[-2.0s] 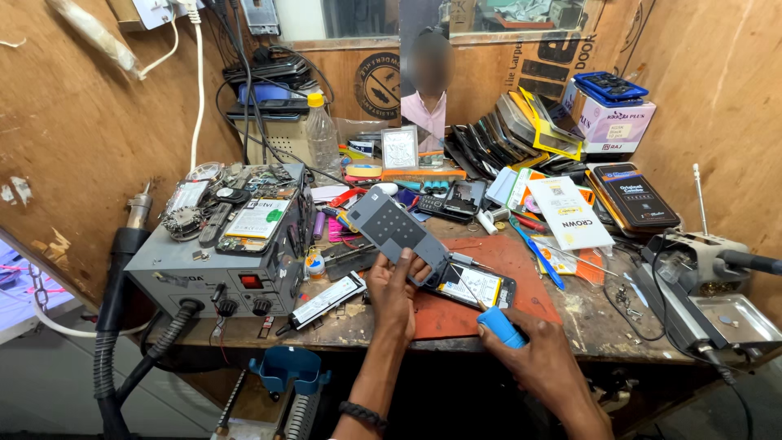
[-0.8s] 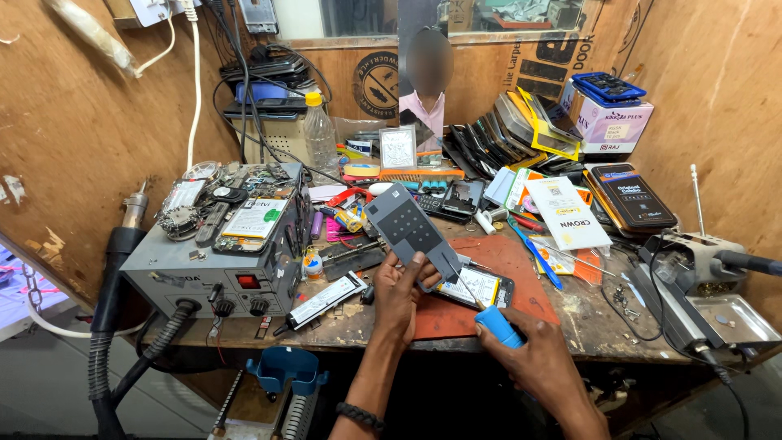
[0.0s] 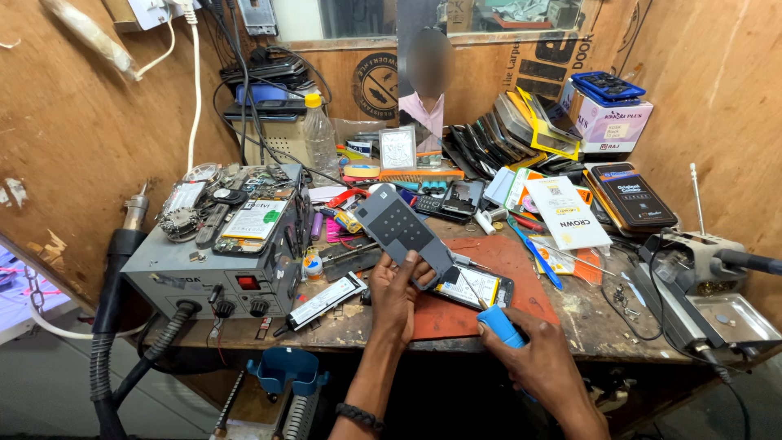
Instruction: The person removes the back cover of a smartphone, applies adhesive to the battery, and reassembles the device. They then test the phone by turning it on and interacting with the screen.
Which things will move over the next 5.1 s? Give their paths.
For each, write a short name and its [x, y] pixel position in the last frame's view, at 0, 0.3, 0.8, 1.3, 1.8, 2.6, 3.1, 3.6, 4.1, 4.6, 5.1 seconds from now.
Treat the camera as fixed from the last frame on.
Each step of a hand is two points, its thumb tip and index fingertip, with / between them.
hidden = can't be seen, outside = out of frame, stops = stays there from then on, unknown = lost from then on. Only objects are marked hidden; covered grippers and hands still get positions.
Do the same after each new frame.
grey phone back cover: [403, 235] [402, 235] [396, 237] [394, 239] [398, 239] [409, 236] [422, 237] [432, 239] stops
blue rotary glue remover tool: [502, 329] [499, 330] [497, 332] [495, 337] [497, 335] [500, 333] [502, 332] [497, 334] [497, 334] [496, 337] [525, 345]
left hand: [415, 250]/[417, 245] [413, 251]/[415, 243] [403, 250]/[404, 240] [403, 251]/[401, 245] [406, 250]/[405, 243] [403, 261]/[416, 243] [419, 262]/[433, 249] [423, 269]/[441, 253] [423, 268]/[440, 252] [425, 267]/[443, 254] [423, 240]/[433, 251]
right hand: [478, 326]/[495, 320] [475, 330]/[488, 321] [475, 338]/[486, 323] [473, 346]/[488, 334] [476, 341]/[487, 329] [476, 332]/[491, 319] [477, 332]/[492, 324] [475, 337]/[490, 319] [475, 336]/[491, 321] [477, 343]/[487, 319] [514, 314]/[504, 324]

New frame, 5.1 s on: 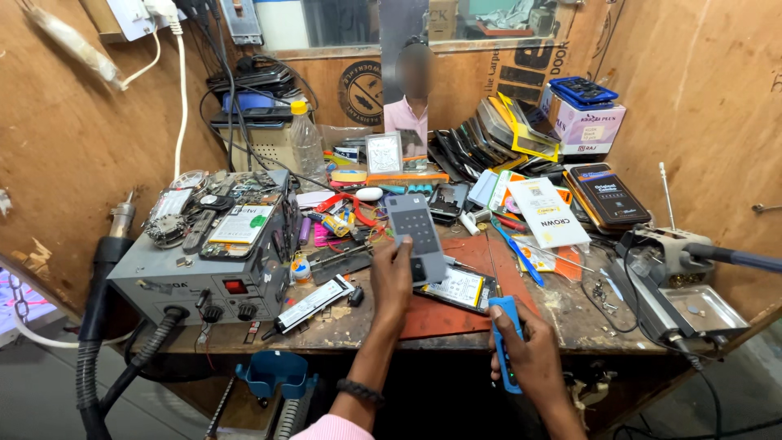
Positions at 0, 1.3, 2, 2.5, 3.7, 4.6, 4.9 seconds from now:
grey phone back cover: [415, 237] [458, 249] stops
blue rotary glue remover tool: [507, 340] [488, 279] [486, 284] [482, 289] [480, 300] [498, 276] [493, 275]
left hand: [407, 241]/[418, 252] [440, 319]/[426, 324] [441, 320]/[430, 333] [431, 333]/[420, 339] [430, 365]/[424, 375] [359, 388]/[350, 404] [426, 304]/[420, 285]
right hand: [495, 310]/[487, 320] [499, 280]/[486, 258] [476, 275]/[487, 263] [476, 275]/[487, 265] [467, 284]/[481, 272] [497, 274]/[501, 257] [500, 275]/[499, 254]

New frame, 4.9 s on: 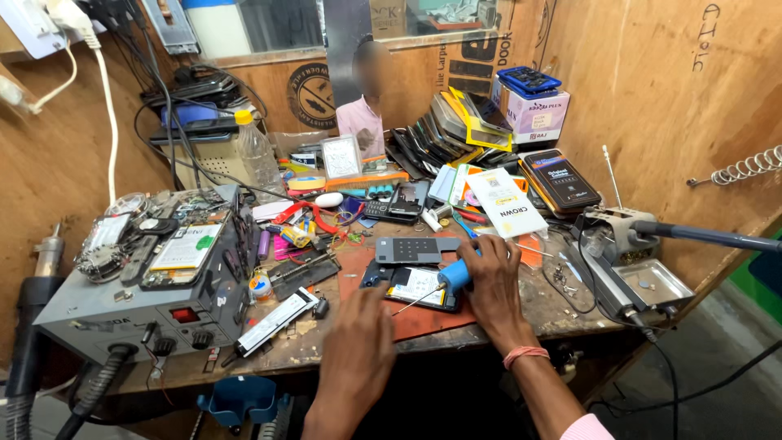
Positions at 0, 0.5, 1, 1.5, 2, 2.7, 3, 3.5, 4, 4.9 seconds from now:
blue rotary glue remover tool: [457, 274] [451, 287] [451, 294] [498, 266] [466, 260] [468, 260] [470, 257] [468, 261] [467, 260] [533, 256]
left hand: [389, 313]/[382, 293] [414, 342]/[402, 358] [409, 352]/[398, 379] [363, 390]/[359, 392] [367, 272]/[357, 245] [370, 173]/[325, 124] [371, 148]/[332, 109] [334, 180]/[304, 156] [318, 194]/[300, 182] [380, 264]/[378, 254]
right hand: [464, 273]/[460, 252] [442, 272]/[454, 261] [440, 275]/[451, 265] [485, 269]/[500, 253] [465, 253]/[472, 241] [455, 252]/[473, 242] [457, 249]/[475, 242] [460, 259]/[472, 243] [459, 258]/[471, 241] [513, 252]/[547, 241]

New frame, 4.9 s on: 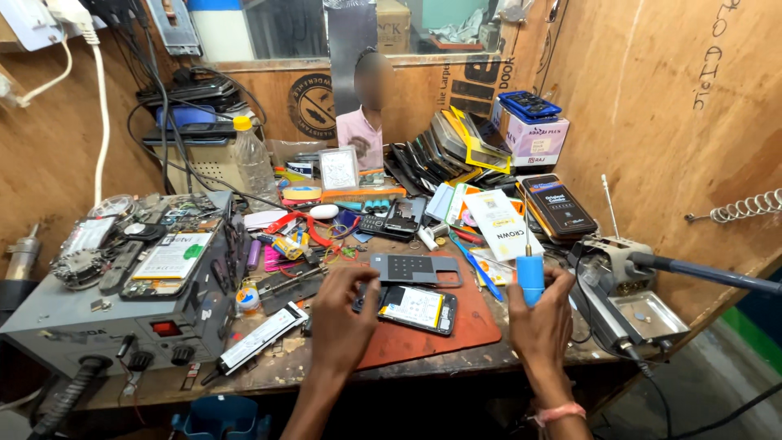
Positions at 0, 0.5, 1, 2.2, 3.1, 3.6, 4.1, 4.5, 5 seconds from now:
grey phone back cover: [415, 270] [401, 247] [377, 256] [403, 272] [427, 280] [423, 290] [436, 344] stops
blue rotary glue remover tool: [532, 284] [500, 292] [500, 298] [506, 307] stops
opened smartphone with exposed battery: [408, 307] [408, 307] [408, 307] [408, 307] [412, 310] [386, 319] stops
white adhesive tube: [262, 340] [262, 340] [262, 340] [262, 340] [262, 340] [262, 340] [245, 326] [397, 389] [424, 402]
small black tube cap: [209, 378] [209, 378] [209, 378] [209, 378] [209, 378] hidden hidden hidden [370, 393]
left hand: [374, 286]/[373, 275] [372, 265]/[385, 246] [356, 281]/[359, 262] [393, 296]/[366, 274] [403, 342]/[412, 289] [283, 330]/[280, 299] [258, 345]/[242, 316] [378, 408]/[367, 368] [368, 406]/[361, 392]
right hand: [512, 279]/[546, 269] [493, 299]/[507, 275] [483, 304]/[501, 277] [406, 262]/[407, 251] [453, 301]/[436, 273] [443, 308]/[445, 284] [394, 371]/[392, 352] [402, 370]/[387, 363] [432, 384]/[415, 376]

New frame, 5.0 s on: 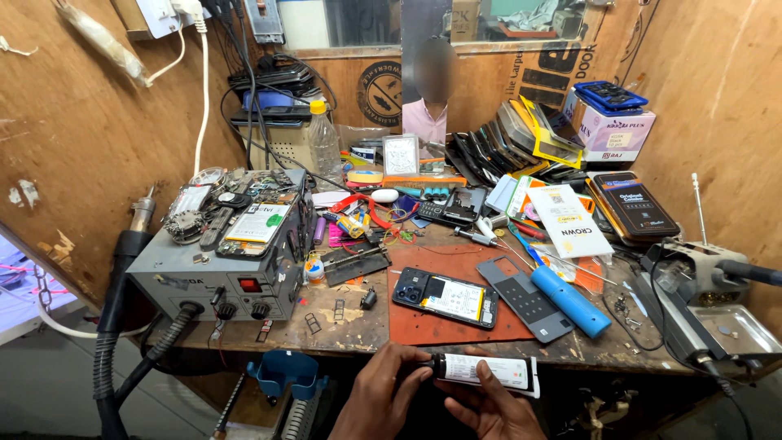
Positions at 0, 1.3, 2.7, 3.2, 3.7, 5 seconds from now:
opened smartphone with exposed battery: [445, 297] [445, 297] [454, 285] [431, 287] stops
white adhesive tube: [485, 372] [523, 356] [541, 314] [474, 266] [459, 262] [460, 267]
small black tube cap: [424, 363] hidden [338, 305] stops
left hand: [424, 373]/[418, 359] [340, 307]/[328, 304] [434, 274]/[434, 263] [423, 279]/[423, 267] [426, 280]/[425, 262] [424, 282]/[422, 258]
right hand: [485, 365]/[467, 356] [526, 344]/[506, 332] [538, 302]/[530, 288] [459, 263]/[458, 248] [446, 262]/[451, 247] [446, 263]/[453, 247]

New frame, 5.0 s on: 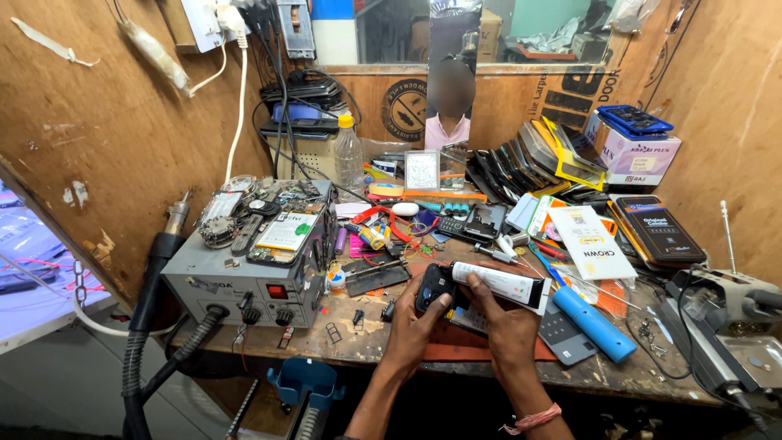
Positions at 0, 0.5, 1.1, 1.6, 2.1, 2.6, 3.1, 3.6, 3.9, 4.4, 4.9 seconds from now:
opened smartphone with exposed battery: [453, 303] [458, 300] [466, 304] [469, 303] [472, 304] stops
white adhesive tube: [499, 285] [507, 287] [526, 297] [533, 299] [545, 305] [555, 310] [564, 314] [573, 319] [579, 322] [586, 328] [597, 334]
right hand: [473, 279]/[480, 264] [479, 283]/[486, 267] [499, 291]/[505, 279] [507, 294]/[513, 283] [517, 298]/[523, 284] [527, 303]/[532, 291] [534, 305]/[542, 294] [543, 312]/[557, 296] [549, 312]/[564, 297] [555, 317]/[573, 299] [565, 322]/[580, 304]

